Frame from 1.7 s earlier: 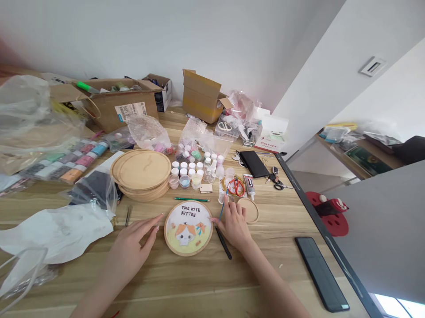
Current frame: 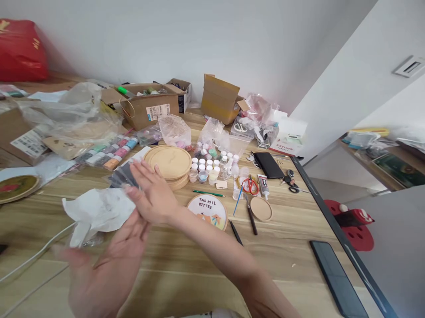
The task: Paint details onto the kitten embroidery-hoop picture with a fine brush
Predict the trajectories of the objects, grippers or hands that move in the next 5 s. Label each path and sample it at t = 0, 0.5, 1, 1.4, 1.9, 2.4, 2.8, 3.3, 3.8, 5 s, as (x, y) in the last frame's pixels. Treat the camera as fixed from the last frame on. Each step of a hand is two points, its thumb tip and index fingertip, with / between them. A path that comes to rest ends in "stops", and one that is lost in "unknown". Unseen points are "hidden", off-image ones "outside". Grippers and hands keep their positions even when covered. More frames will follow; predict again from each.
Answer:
small white plastic bottle: hidden hidden hidden (237, 162) (197, 206) (193, 197) (186, 210) (184, 210) (204, 217) hidden
left hand: (78, 257)/(140, 200) (163, 214)/(150, 188) (143, 208)/(140, 189) (140, 214)/(152, 195) (199, 184)/(209, 186) (193, 179)/(194, 178) (180, 181)/(190, 193) (177, 188)/(186, 200) (181, 196)/(181, 194) (169, 196)/(169, 192)
right hand: (117, 191)/(126, 167) (169, 179)/(142, 179) (230, 161)/(233, 154) (236, 160)/(241, 153) (198, 201)/(206, 179) (187, 199)/(200, 185) (185, 201)/(192, 196) (184, 214)/(184, 210) (202, 213)/(198, 214) unknown

